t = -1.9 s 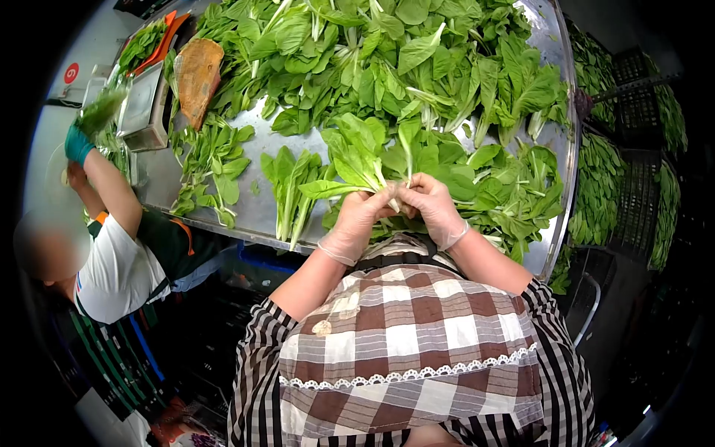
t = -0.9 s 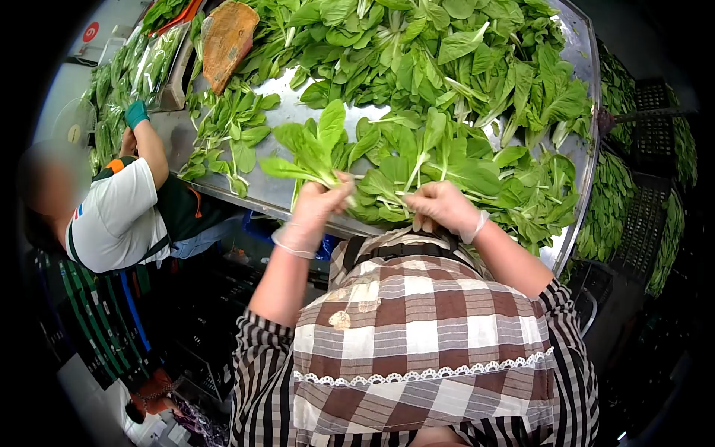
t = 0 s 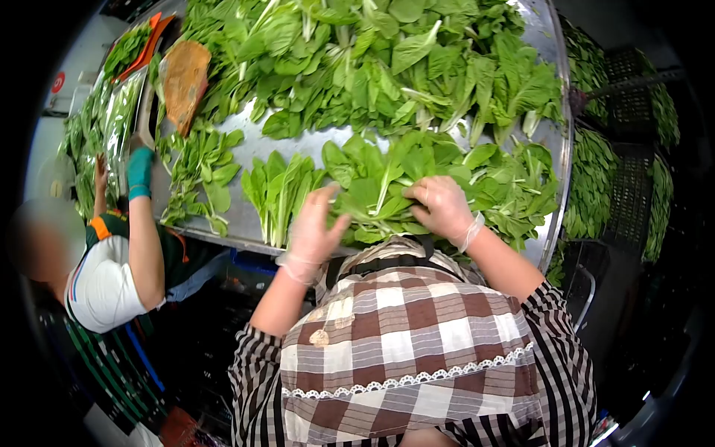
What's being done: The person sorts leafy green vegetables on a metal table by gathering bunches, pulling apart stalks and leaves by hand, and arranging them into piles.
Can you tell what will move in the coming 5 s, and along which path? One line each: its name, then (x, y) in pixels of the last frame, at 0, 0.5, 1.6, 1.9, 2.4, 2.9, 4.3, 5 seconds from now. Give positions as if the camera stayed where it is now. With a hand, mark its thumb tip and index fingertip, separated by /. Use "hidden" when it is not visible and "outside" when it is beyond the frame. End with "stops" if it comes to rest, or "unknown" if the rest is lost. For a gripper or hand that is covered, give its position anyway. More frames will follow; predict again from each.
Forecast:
small bok choy stalk: (416, 98) (408, 97) (395, 164) hidden hidden hidden hidden hidden
bunch of bok choy: hidden (453, 75) (460, 94) (465, 121) (386, 164) (364, 174) (374, 169) (363, 161)
left hand: (345, 216)/(331, 184) (384, 198)/(383, 168) (399, 186)/(404, 173) (394, 180)/(395, 165) (384, 177)/(383, 168) (368, 175)/(374, 170) (372, 173)/(380, 163) (371, 175)/(373, 172)
right hand: (415, 207)/(410, 194) (431, 106)/(432, 96) (456, 117)/(459, 122) (442, 164)/(434, 153) (407, 208)/(397, 210) (408, 203)/(409, 197) (390, 213)/(400, 213) (443, 106)/(451, 105)

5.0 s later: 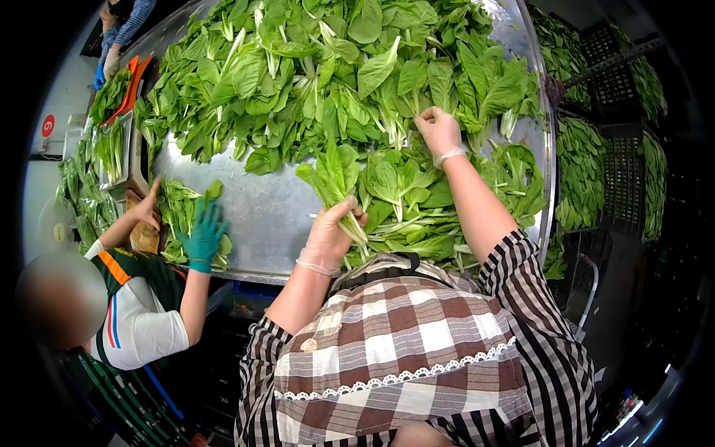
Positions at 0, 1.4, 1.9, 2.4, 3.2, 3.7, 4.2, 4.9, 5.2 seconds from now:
bunch of bok choy: (337, 188) (331, 194) (320, 198) (315, 198) (312, 190) (297, 190) (315, 184) (302, 188) (275, 199)
long bok choy plant: (413, 89) (400, 97) (376, 133) (372, 134) hidden hidden hidden hidden hidden
bok choy plant: hidden hidden hidden hidden (382, 154) (379, 151) (400, 154) hidden hidden
left hand: (348, 199)/(350, 195) (336, 208)/(349, 196) (325, 204)/(335, 197) (332, 198)/(335, 196) (339, 211)/(339, 197) (321, 210)/(328, 196) (333, 205)/(336, 190) (325, 203)/(327, 193) (292, 215)/(296, 200)
right hand: (414, 120)/(422, 118) (394, 133)/(401, 135) (416, 177)/(415, 177) (405, 181)/(408, 180) (367, 214)/(368, 218) (397, 179)/(410, 175) (427, 184)/(420, 184) (377, 237)/(383, 248) (354, 147)/(356, 139)

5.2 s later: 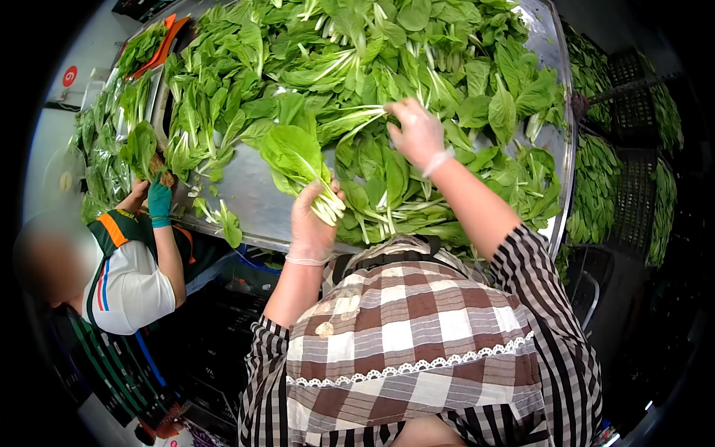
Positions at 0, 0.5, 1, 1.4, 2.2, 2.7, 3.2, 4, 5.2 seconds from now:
bunch of bok choy: (302, 165) (295, 178) (331, 165) (333, 163) (316, 161) (285, 185) (283, 191) stops
white-stemmed bok choy plant: (349, 121) (356, 127) (364, 149) hidden hidden hidden hidden hidden hidden
bundle of leafy greens: hidden hidden hidden hidden hidden (422, 97) (431, 106) (374, 166) (364, 166)
large bok choy plant: hidden hidden hidden hidden hidden hidden hidden (506, 112) (475, 98)
left hand: (318, 184)/(322, 171) (318, 181)/(318, 181) (363, 178)/(359, 173) (359, 177)/(354, 168) (338, 186)/(339, 179) (299, 216)/(284, 197) (318, 203)/(288, 179) (398, 198)/(397, 171) (383, 192)/(384, 169)
right hand: (389, 125)/(391, 118) (396, 154)/(400, 151) (388, 190)/(389, 184) (390, 197)/(389, 191) (377, 208)/(378, 209) (429, 122)/(432, 122) (429, 143)/(435, 145) (430, 194)/(434, 196) (468, 139)/(476, 138)

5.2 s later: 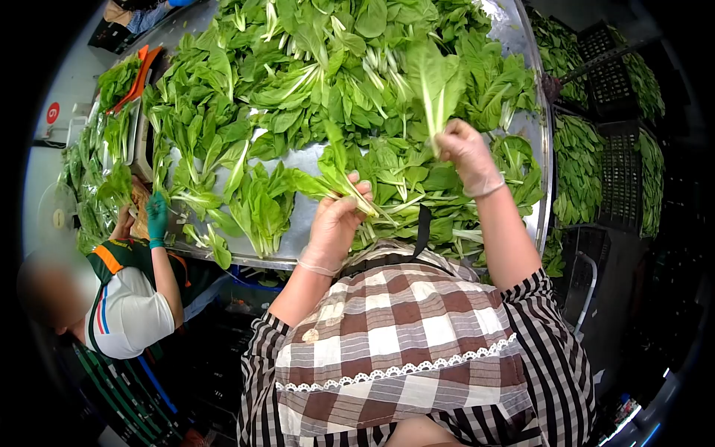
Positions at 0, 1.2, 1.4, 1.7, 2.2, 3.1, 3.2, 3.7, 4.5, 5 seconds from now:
bundle of leafy greens: (335, 177) (339, 154) (336, 154) (334, 157) (317, 169) (314, 178) (315, 172) (336, 161) (330, 165) (340, 159)
white-stalked outer leaves: hidden hidden hidden hidden hidden hidden hidden hidden (366, 164) (360, 151)
right hand: (434, 136)/(442, 135) (375, 209)/(384, 203) (376, 207)/(385, 200) (374, 209)/(381, 203) (377, 208)/(378, 199) (374, 220)/(376, 207) (374, 217)/(374, 206) (373, 209)/(371, 205) (375, 213)/(367, 204) (366, 219)/(369, 209)

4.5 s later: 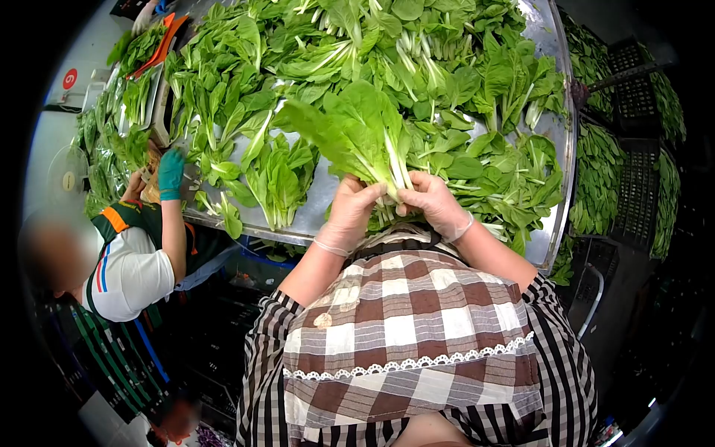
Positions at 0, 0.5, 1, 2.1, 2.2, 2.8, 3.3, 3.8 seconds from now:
bundle of leafy greens: (357, 140) (369, 135) (353, 143) (346, 152) (344, 153) (343, 134) (347, 150) (327, 144)
white-stalked outer leaves: (393, 143) (389, 129) (394, 137) (403, 154) (403, 154) hidden hidden hidden
broad-leaved bok choy plant: hidden (501, 90) (501, 90) (496, 84) (497, 78) (407, 103) (408, 113) (407, 118)
left hand: (382, 184)/(381, 164) (388, 183)/(379, 165) (381, 185)/(375, 165) (364, 176)/(368, 170) (365, 175)/(368, 170) (383, 160)/(375, 150) (381, 168)/(377, 165) (368, 169)/(359, 156)
right hand: (398, 192)/(391, 183) (389, 198)/(392, 188) (395, 190)/(392, 178) (487, 129)/(497, 128) (488, 120)/(490, 121) (410, 163)/(403, 154) (395, 169)/(398, 156) (389, 180)/(392, 167)

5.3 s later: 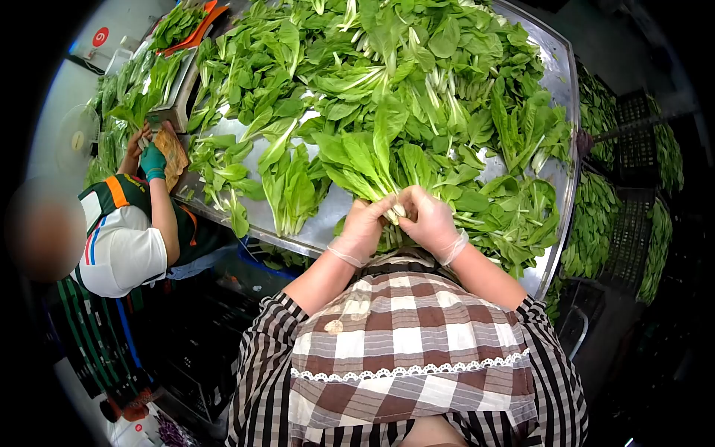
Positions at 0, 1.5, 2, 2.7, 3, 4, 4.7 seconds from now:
bundle of leafy greens: (366, 162) (290, 183) (302, 182) (292, 185) stops
large leafy bok choy plant: hidden hidden hidden (397, 37) (398, 36) (352, 133) (371, 136)
left hand: (392, 197)/(391, 185) (286, 223)/(268, 197) (307, 219)/(295, 191) (308, 225)/(286, 197) (285, 208)/(260, 184) (369, 175)/(372, 171) (372, 181)/(374, 179)
right hand: (402, 215)/(405, 202) (432, 225)/(437, 219) (418, 186)/(424, 183) (392, 73)/(410, 71) (400, 79)/(401, 84) (390, 185)/(388, 177) (395, 187)/(391, 180)

